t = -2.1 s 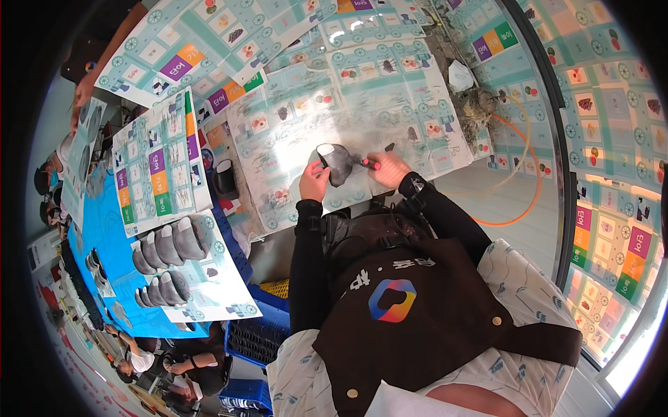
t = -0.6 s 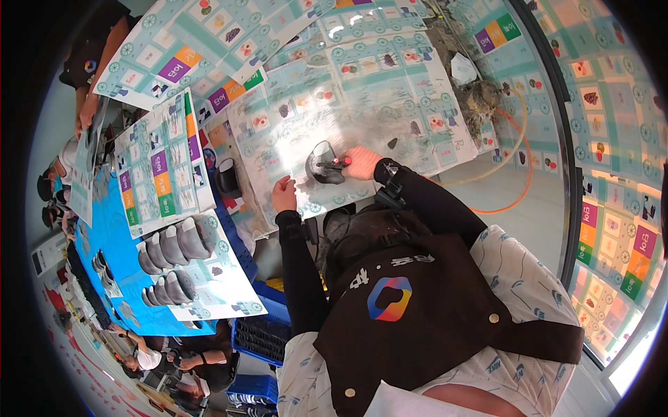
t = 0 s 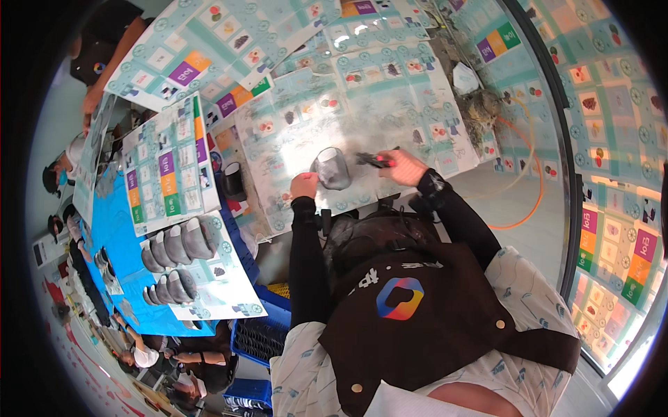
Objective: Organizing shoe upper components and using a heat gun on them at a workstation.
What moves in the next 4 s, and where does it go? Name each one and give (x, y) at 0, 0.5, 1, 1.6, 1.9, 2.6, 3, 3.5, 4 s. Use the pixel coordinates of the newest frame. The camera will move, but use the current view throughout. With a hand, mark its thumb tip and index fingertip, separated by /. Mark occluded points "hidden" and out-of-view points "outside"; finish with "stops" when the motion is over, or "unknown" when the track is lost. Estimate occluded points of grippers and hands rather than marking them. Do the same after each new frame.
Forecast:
spray gun with red knob and hoses: (376, 161) (405, 155) (391, 151) (393, 160) (406, 164) (407, 160) (449, 140) (453, 135) (415, 156)
black shoe upper piece with white patch: (332, 169) (244, 248) (198, 279) stops
black shoe upper piece with white patch: (234, 181) (234, 181) (234, 181) (235, 180) (246, 174) (338, 167) (344, 166) (348, 160) (343, 169)
left hand: (316, 173)/(314, 178) (237, 249)/(230, 251) (186, 280)/(182, 277) (244, 184)/(227, 183) (246, 178)/(235, 180) (334, 167)/(330, 161) (340, 172)/(341, 161) (340, 164)/(336, 155) (334, 164)/(331, 168)
right hand: (380, 171)/(376, 159) (418, 165)/(409, 160) (402, 162)/(392, 157) (406, 171)/(397, 164) (418, 179)/(409, 171) (415, 170)/(412, 164) (448, 152)/(457, 139) (455, 148)/(463, 134) (419, 167)/(419, 159)

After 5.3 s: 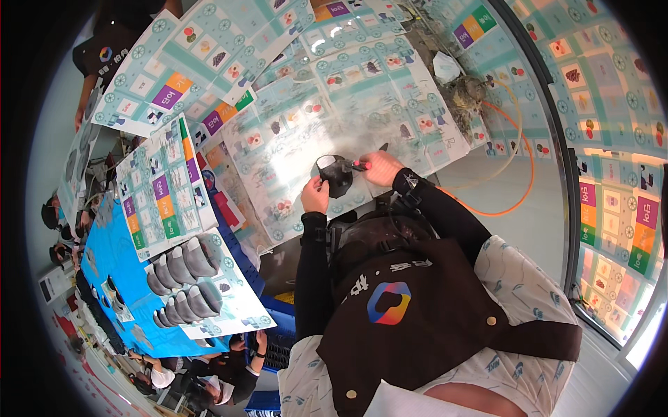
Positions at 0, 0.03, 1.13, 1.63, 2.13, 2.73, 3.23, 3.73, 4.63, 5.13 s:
spray gun with red knob and hoses: (356, 166) (354, 167) (353, 172) (356, 185) (363, 182) (341, 175) (339, 172) (337, 168) (341, 185) (421, 135)
black shoe upper piece with white patch: (334, 175) (333, 176) (332, 176) (332, 175) (334, 175) (325, 178) (324, 178) (323, 179) (323, 179) (322, 185)
left hand: (327, 178)/(318, 175) (326, 179)/(318, 176) (316, 175)/(315, 176) (320, 174)/(317, 175) (328, 173)/(317, 174) (309, 179)/(304, 179) (312, 187)/(306, 183) (289, 191)/(287, 187) (299, 180)/(299, 181) (312, 191)/(308, 193)
right hand: (359, 163)/(360, 162) (359, 166)/(360, 164) (363, 173)/(362, 172) (368, 187)/(364, 184) (373, 183)/(374, 182) (351, 181)/(348, 175) (348, 174)/(348, 176) (348, 176)/(345, 173) (358, 184)/(357, 185) (422, 139)/(422, 132)

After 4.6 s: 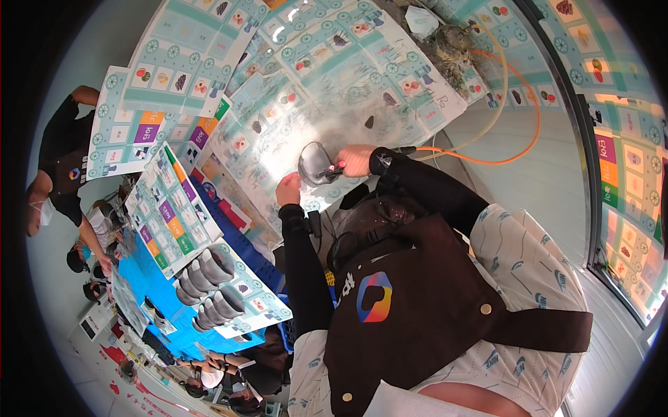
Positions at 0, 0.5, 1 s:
spray gun with red knob and hoses: (332, 170) (410, 100) (413, 87)
black shoe upper piece with white patch: (316, 165) (316, 172) (257, 296)
left hand: (296, 171)/(297, 170) (307, 180)/(304, 183) (248, 301)/(248, 302)
right hand: (349, 166)/(349, 166) (412, 105)/(411, 96) (419, 98)/(413, 83)

